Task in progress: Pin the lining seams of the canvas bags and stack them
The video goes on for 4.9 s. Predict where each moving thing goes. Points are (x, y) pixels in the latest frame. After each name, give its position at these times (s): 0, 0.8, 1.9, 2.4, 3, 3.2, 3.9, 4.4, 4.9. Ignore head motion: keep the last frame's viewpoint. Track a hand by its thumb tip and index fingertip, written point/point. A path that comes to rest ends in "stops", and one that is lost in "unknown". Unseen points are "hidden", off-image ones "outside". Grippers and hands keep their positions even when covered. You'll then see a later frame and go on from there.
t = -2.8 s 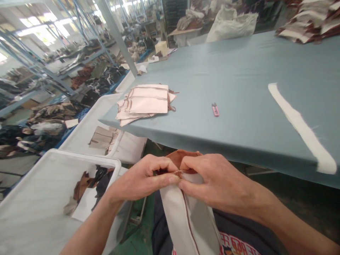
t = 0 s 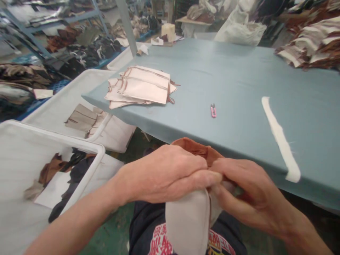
cream canvas bag with brown lining: (191, 205) (186, 190) (212, 157) (223, 169) (221, 169) (214, 168) (208, 164) (211, 165) (215, 167)
long cream fabric strip: (280, 139) (280, 139) (280, 139) (256, 129) (233, 123) (233, 122) (238, 115) (239, 114) (243, 113)
left hand: (215, 175)/(191, 190) (207, 151)/(193, 173) (225, 154)/(212, 158) (235, 148)/(227, 151) (226, 148)/(218, 151) (216, 145)/(211, 148) (206, 147)/(205, 148) (213, 146)/(214, 147) (220, 146)/(224, 140)
right hand: (209, 178)/(216, 191) (203, 165)/(209, 174) (306, 149)/(300, 147) (269, 129)/(266, 129) (257, 105)/(251, 106) (252, 105)/(248, 105) (221, 144)/(224, 138) (227, 140)/(225, 145) (228, 138)/(227, 142)

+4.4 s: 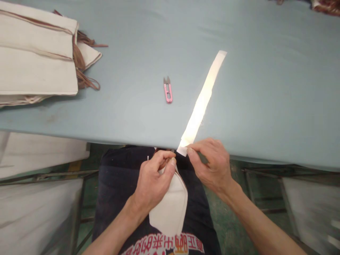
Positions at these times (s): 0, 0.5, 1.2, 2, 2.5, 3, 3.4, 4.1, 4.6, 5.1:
cream canvas bag with brown lining: (169, 200) (174, 204) (169, 204) hidden hidden (161, 166) outside hidden hidden hidden
long cream fabric strip: (202, 103) (206, 101) (205, 102) (197, 114) (196, 112) (194, 108) (195, 120) stops
white fabric strip: hidden hidden (193, 136) (222, 69) outside hidden hidden outside hidden hidden
left hand: (172, 160)/(175, 159) (182, 158)/(186, 146) (185, 159)/(187, 143) (178, 155)/(182, 143) unknown
right hand: (190, 148)/(187, 154) (190, 144)/(190, 149) (201, 131)/(199, 135) (255, 8)/(253, 20) outside unknown

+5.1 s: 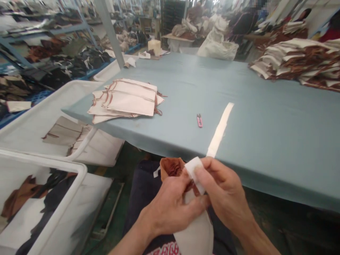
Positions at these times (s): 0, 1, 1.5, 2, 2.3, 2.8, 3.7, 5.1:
cream canvas bag with brown lining: (184, 222) (179, 217) (177, 199) (175, 198) (175, 197) (176, 197) (173, 195) (184, 218)
white fabric strip: (195, 172) (193, 210) (188, 202) (189, 195) (189, 194) (191, 193) (192, 196) (195, 230)
right hand: (193, 167)/(189, 176) (188, 199)/(189, 212) (192, 191)/(192, 203) (187, 187)/(188, 195) (186, 187)/(187, 194) (186, 184)/(187, 192) (184, 187)/(188, 194) (188, 189)/(196, 207)

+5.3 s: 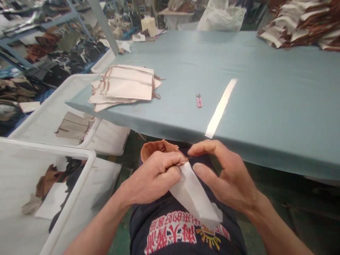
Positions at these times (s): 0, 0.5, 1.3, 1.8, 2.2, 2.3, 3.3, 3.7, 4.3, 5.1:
cream canvas bag with brown lining: (182, 186) (185, 190) (188, 189) (190, 188) (188, 183) (188, 183) (187, 189) (187, 191) (199, 189) (190, 193)
white fabric strip: (198, 193) (199, 214) (192, 209) (201, 205) (198, 202) (198, 203) (195, 213) (195, 216) (203, 213) (207, 235)
left hand: (177, 171)/(179, 181) (174, 174)/(179, 184) (174, 167)/(178, 175) (177, 167)/(182, 167) (176, 165)/(187, 168) (177, 167)/(188, 170) (181, 174)/(176, 182) (184, 166)/(173, 184) (198, 171)/(174, 183) (205, 205)/(181, 225)
right hand: (194, 162)/(192, 156) (187, 171)/(200, 170) (179, 167)/(194, 169) (188, 165)/(196, 169) (188, 168)/(197, 169) (189, 170)/(195, 170) (196, 174)/(197, 181) (196, 173)/(197, 180) (198, 170)/(211, 182) (200, 202)/(213, 220)

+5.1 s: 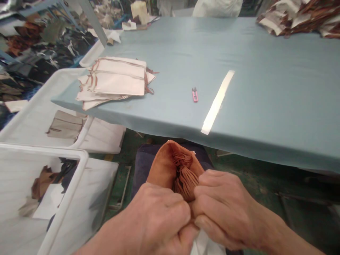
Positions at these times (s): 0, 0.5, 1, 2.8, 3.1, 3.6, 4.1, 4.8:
cream canvas bag with brown lining: (183, 198) (167, 198) (155, 204) (146, 211) (147, 213) (137, 218) (129, 225) (136, 189)
white fabric strip: (201, 245) hidden hidden hidden hidden hidden hidden (138, 218)
right hand: (193, 209)/(207, 226) (176, 233)/(194, 232) (175, 167)/(174, 181) unknown

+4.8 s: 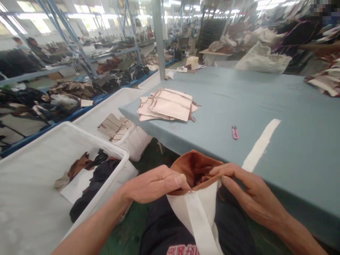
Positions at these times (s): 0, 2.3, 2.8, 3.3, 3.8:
cream canvas bag with brown lining: (197, 198) (169, 104) (170, 104) (171, 102) (174, 88)
left hand: (187, 176)/(181, 203) (153, 108)/(153, 105) (160, 99)/(159, 100) (162, 94)/(158, 98) (164, 98)/(167, 101)
right hand: (222, 176)/(214, 179) (184, 121)/(185, 121) (178, 106)/(179, 101) (175, 113)/(177, 106) (182, 84)/(186, 83)

